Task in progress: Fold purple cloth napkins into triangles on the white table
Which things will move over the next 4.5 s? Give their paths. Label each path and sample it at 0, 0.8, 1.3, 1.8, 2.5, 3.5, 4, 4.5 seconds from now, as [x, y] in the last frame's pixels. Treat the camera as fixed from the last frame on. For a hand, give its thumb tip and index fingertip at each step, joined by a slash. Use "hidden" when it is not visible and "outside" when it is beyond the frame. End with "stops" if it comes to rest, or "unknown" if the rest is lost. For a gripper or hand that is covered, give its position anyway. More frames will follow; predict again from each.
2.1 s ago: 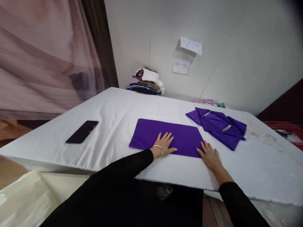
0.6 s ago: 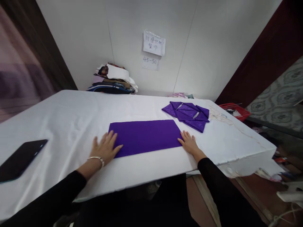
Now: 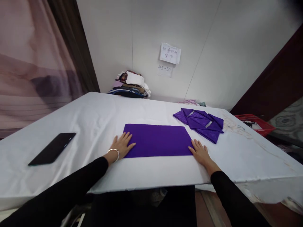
purple cloth napkin: [157, 140] [157, 140] [157, 140] [157, 140] [159, 140] [176, 139] stops
left hand: [134, 144]/[131, 135] [146, 132]/[142, 126] [166, 137]/[162, 130] [136, 143]/[132, 134] [128, 142]/[123, 133] [178, 133]/[177, 128] [168, 144]/[166, 136] [171, 146]/[168, 138]

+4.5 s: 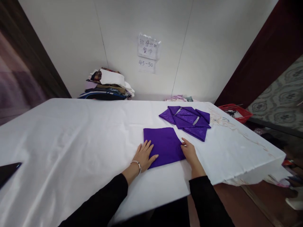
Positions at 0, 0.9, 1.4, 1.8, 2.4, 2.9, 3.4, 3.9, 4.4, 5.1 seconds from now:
purple cloth napkin: [163, 146] [162, 145] [162, 146] [162, 146] [153, 152] [151, 153] [151, 153] [151, 153] [154, 151] [153, 151]
left hand: [158, 155]/[155, 145] [154, 138]/[149, 131] [151, 157]/[150, 151] [153, 166]/[156, 163] [124, 158]/[132, 157] [144, 159]/[143, 144] [145, 160]/[141, 148] [145, 158]/[141, 146] [144, 157]/[140, 146] [143, 156]/[138, 146]
right hand: [182, 145]/[181, 138] [167, 152]/[169, 143] [172, 146]/[171, 142] [175, 145]/[172, 143] [158, 172]/[160, 159] [126, 157]/[125, 144] [137, 135]/[138, 127] [143, 142]/[145, 131] [175, 140]/[176, 138] [174, 136]/[174, 137]

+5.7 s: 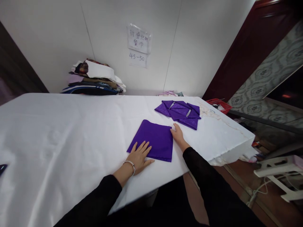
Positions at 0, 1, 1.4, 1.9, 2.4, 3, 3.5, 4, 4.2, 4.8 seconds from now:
left hand: [154, 160]/[152, 147] [151, 155]/[153, 151] [150, 154]/[152, 150] [138, 144]/[135, 137] [168, 171]/[167, 154] [150, 151]/[146, 139] [150, 152]/[146, 140] [150, 151]/[145, 140] stops
right hand: [171, 129]/[173, 124] [171, 160]/[167, 153] [170, 161]/[165, 157] [169, 170]/[165, 160] [171, 170]/[166, 161] [126, 145]/[123, 136] [132, 126]/[132, 120] [140, 123]/[141, 116] [147, 127]/[149, 120] [168, 129]/[167, 125]

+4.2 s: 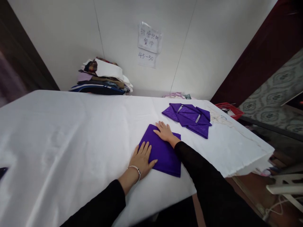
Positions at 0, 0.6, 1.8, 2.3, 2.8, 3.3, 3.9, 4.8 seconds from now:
left hand: [156, 159]/[152, 146] [157, 159]/[154, 146] [174, 173]/[174, 172] [170, 170]/[169, 171] [159, 170]/[163, 164] [166, 178]/[164, 161] [154, 155]/[157, 148] [150, 146]/[142, 136]
right hand: [153, 131]/[156, 124] [176, 135]/[175, 131] [177, 135]/[177, 132] [179, 137]/[179, 138] [175, 144]/[173, 137] [133, 147]/[132, 135] [138, 137]/[138, 127] [165, 124]/[166, 120]

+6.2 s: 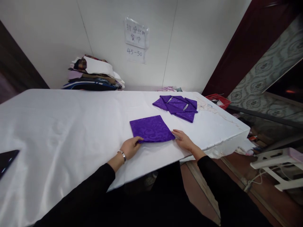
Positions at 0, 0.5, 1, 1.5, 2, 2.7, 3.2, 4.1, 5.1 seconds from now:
purple cloth napkin: [151, 129] [147, 130] [141, 136] [137, 139] [137, 138] [137, 139] [138, 138] [140, 137] [140, 137]
left hand: [138, 143]/[144, 140] [132, 141]/[136, 139] [129, 158]/[132, 152] [125, 161]/[125, 161] [123, 160]/[121, 166] [118, 165]/[118, 168] [114, 168]/[117, 169] [137, 138]/[137, 132] [141, 138]/[133, 131]
right hand: [178, 140]/[171, 132] [166, 142]/[161, 139] [159, 134]/[158, 133] [136, 128]/[136, 129] [134, 129]/[132, 127] [133, 129]/[132, 125] [133, 129]/[132, 124] [134, 128]/[132, 124] [150, 117]/[150, 116]

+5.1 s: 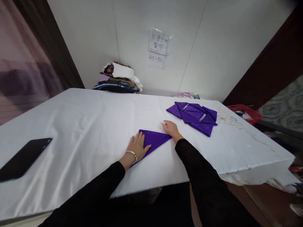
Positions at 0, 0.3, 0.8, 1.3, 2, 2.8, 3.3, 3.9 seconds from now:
left hand: [150, 145]/[144, 135] [151, 145]/[144, 135] [149, 147]/[145, 135] [119, 162]/[119, 162] [122, 172]/[124, 172] [118, 166]/[125, 160] [149, 159]/[142, 144] [149, 153]/[142, 143]
right hand: [162, 124]/[163, 122] [172, 121]/[169, 121] [143, 143]/[143, 133] unknown

